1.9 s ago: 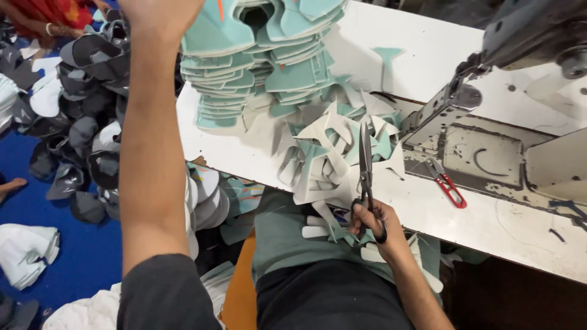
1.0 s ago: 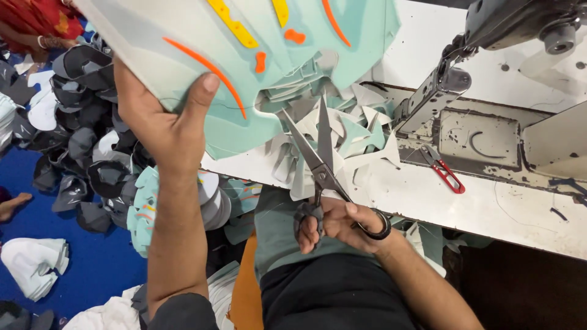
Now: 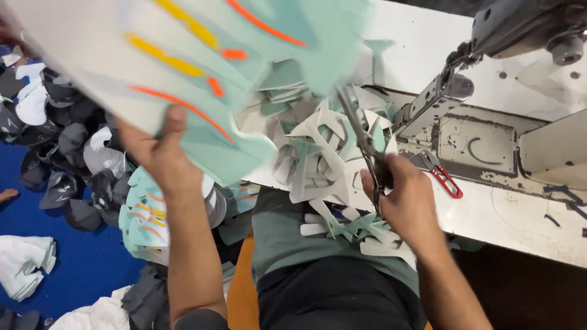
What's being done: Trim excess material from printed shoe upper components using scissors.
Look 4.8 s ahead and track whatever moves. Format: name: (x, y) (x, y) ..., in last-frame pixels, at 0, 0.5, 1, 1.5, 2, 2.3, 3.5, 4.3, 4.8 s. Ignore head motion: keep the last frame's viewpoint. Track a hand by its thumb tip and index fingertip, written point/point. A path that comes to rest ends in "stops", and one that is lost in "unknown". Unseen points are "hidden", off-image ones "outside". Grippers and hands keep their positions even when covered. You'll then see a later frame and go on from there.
large black scissors: (369, 151) (430, 104) (496, 123) (393, 200) (338, 169) (343, 170) (354, 193) (348, 202) (355, 197)
mint and white shoe upper: (193, 55) (319, 129) (358, 114) (273, 93) (295, 114) (302, 117) (338, 138) (338, 137) (354, 157)
left hand: (178, 109)/(128, 79) (262, 169)/(255, 149) (274, 180)/(251, 128) (260, 140)/(245, 117) (288, 155)/(280, 138) (295, 159)/(289, 142) (305, 165)/(307, 152) (305, 141)/(293, 115) (319, 161)/(310, 137)
right hand: (362, 176)/(382, 173) (377, 152)/(412, 130) (428, 148)/(448, 141) (384, 224)/(381, 223) (326, 229)/(322, 207) (336, 223)/(335, 208) (354, 225)/(355, 225) (349, 239)/(332, 233) (344, 226)/(342, 226)

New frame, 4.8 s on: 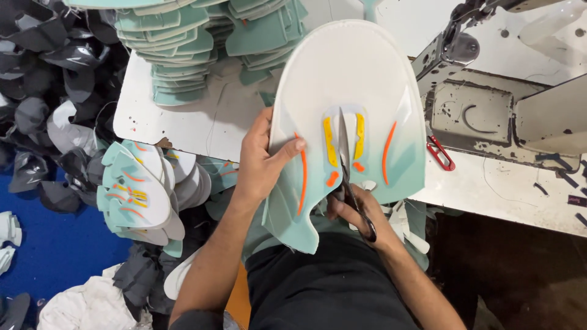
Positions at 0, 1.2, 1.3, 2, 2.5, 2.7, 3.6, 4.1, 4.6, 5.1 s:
large black scissors: (346, 174) (340, 149) (337, 145) (314, 113) (306, 119) (302, 123) (315, 139) (316, 129) (316, 114) (314, 122)
mint and white shoe upper: (343, 133) (345, 144) (346, 144) (334, 121) (333, 121) (330, 124) (336, 135) (337, 119) (312, 98) (313, 109)
left hand: (304, 141)/(293, 113) (304, 138)/(297, 107) (303, 141)/(294, 110) (267, 143)/(262, 116) (270, 159)/(262, 133) (247, 150)/(239, 123) (262, 140)/(246, 110) (270, 145)/(258, 125) (283, 152)/(275, 130) (271, 142)/(264, 122)
right hand: (336, 207)/(333, 205) (327, 200)/(326, 186) (325, 198)/(323, 184) (316, 186)/(313, 188) (299, 198)/(302, 203) (306, 199)/(309, 206) (322, 204)/(319, 196) (321, 199)/(319, 197) (314, 191)/(313, 194) (321, 196)/(319, 189)

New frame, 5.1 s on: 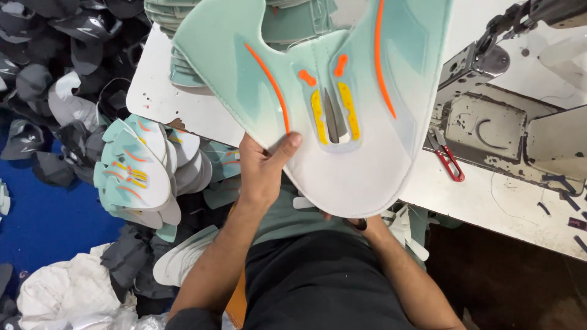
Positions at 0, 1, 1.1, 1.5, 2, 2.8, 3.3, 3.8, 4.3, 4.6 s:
large black scissors: (331, 124) (342, 141) (347, 146) (340, 139) (336, 143) (334, 167) (345, 161) (346, 161) (329, 188) (338, 146)
mint and white shoe upper: (335, 110) (348, 155) (348, 165) (335, 171) (327, 176) (23, 145) (155, 160) stops
mint and white shoe upper: hidden hidden hidden hidden hidden hidden outside (238, 4) (276, 54) (302, 74)
left hand: (298, 137)/(291, 116) (306, 147)/(307, 139) (307, 151)/(308, 145) (298, 145)/(299, 137) (301, 148)/(302, 139) outside (89, 147)/(71, 156) unknown
right hand: (330, 197)/(327, 190) (345, 192)/(343, 177) (347, 192)/(345, 176) (359, 194)/(357, 175) (351, 198)/(356, 175) (327, 193)/(333, 203) (333, 186)/(336, 200) (336, 186)/(338, 199) (318, 195)/(320, 204) (331, 210)/(324, 189)

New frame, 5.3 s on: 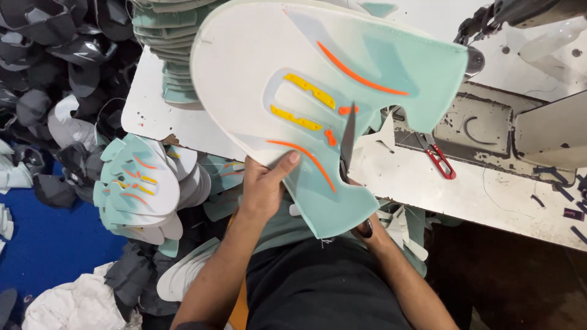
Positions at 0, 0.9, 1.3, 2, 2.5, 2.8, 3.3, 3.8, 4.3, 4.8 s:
large black scissors: (348, 151) (349, 170) (350, 172) (346, 171) (343, 181) (344, 180) (341, 175) (338, 178) (342, 177) (339, 168)
mint and white shoe upper: (307, 105) (328, 119) (329, 121) (326, 121) (338, 135) (339, 136) (335, 129) (335, 148) (339, 150) (340, 155)
left hand: (296, 156)/(294, 138) (292, 156)/(296, 144) (291, 156)/(297, 142) (291, 141)/(287, 119) (295, 133)/(281, 103) (297, 138)/(285, 111) (292, 119)/(281, 94) (295, 132)/(286, 103) (300, 136)/(292, 109) (300, 143)/(292, 118)
right hand: (332, 199)/(331, 188) (353, 209)/(349, 205) (355, 209)/(356, 208) (347, 205)/(353, 209) (344, 218)/(326, 207) (336, 210)/(331, 206) (332, 208)/(334, 214) (341, 217)/(332, 222) (339, 213)/(328, 206) (334, 211)/(327, 201)

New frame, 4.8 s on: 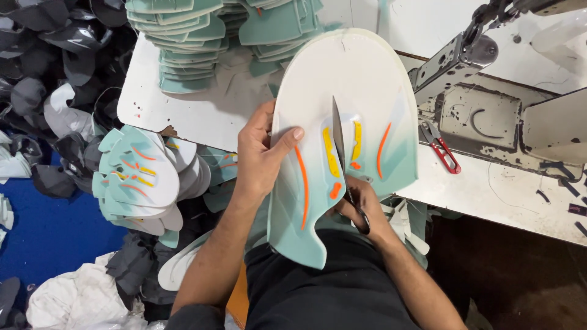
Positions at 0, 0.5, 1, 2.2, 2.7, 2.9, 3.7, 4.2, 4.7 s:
large black scissors: (340, 158) (336, 139) (323, 111) (321, 126) (323, 122) (327, 122) (334, 124) (333, 125) (331, 121)
mint and white shoe upper: (342, 145) (340, 146) (338, 124) (341, 137) (344, 131) (350, 128) (354, 121) (347, 116) (338, 109)
left hand: (302, 131)/(294, 106) (298, 143)/(291, 122) (280, 141)/(268, 107) (269, 138)/(258, 110) (275, 141)/(262, 115) (278, 144)/(265, 118) (297, 149)/(285, 119) (288, 138)/(281, 106) (289, 146)/(279, 116)
right hand: (334, 201)/(327, 191) (326, 195)/(323, 181) (341, 205)/(337, 187) (316, 188)/(308, 193) (316, 192)/(308, 195) (312, 194)/(306, 198) (322, 194)/(318, 191) (340, 201)/(336, 180) (333, 198)/(327, 173)

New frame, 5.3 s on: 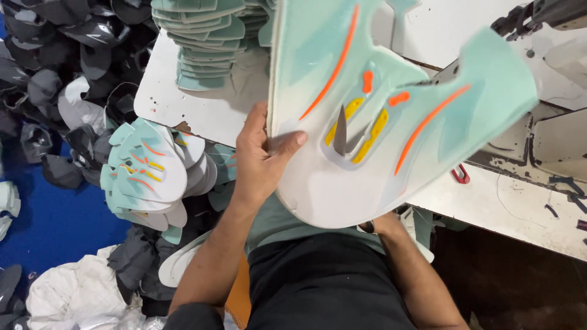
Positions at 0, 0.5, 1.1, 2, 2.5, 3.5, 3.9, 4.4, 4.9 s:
large black scissors: (341, 136) (352, 127) (351, 132) (355, 138) (352, 143) (350, 138) (365, 189) (355, 152) (360, 153)
mint and white shoe upper: (358, 126) (352, 113) (354, 129) (358, 157) (350, 171) (336, 173) (283, 132) (137, 169) (188, 172)
left hand: (306, 135)/(292, 109) (309, 137)/(301, 116) (314, 150)/(309, 128) (317, 151)/(318, 134) (312, 158)/(314, 142) (308, 148)/(316, 127) (225, 146)/(207, 119) (108, 174)/(70, 196) outside
right hand: (345, 207)/(347, 174) (349, 198)/(352, 169) (368, 194)/(370, 174) (379, 191)/(378, 176) (379, 180)/(376, 168) (370, 186)/(365, 179) (355, 178)/(347, 185) (345, 171)/(343, 187) (348, 178)/(345, 189)

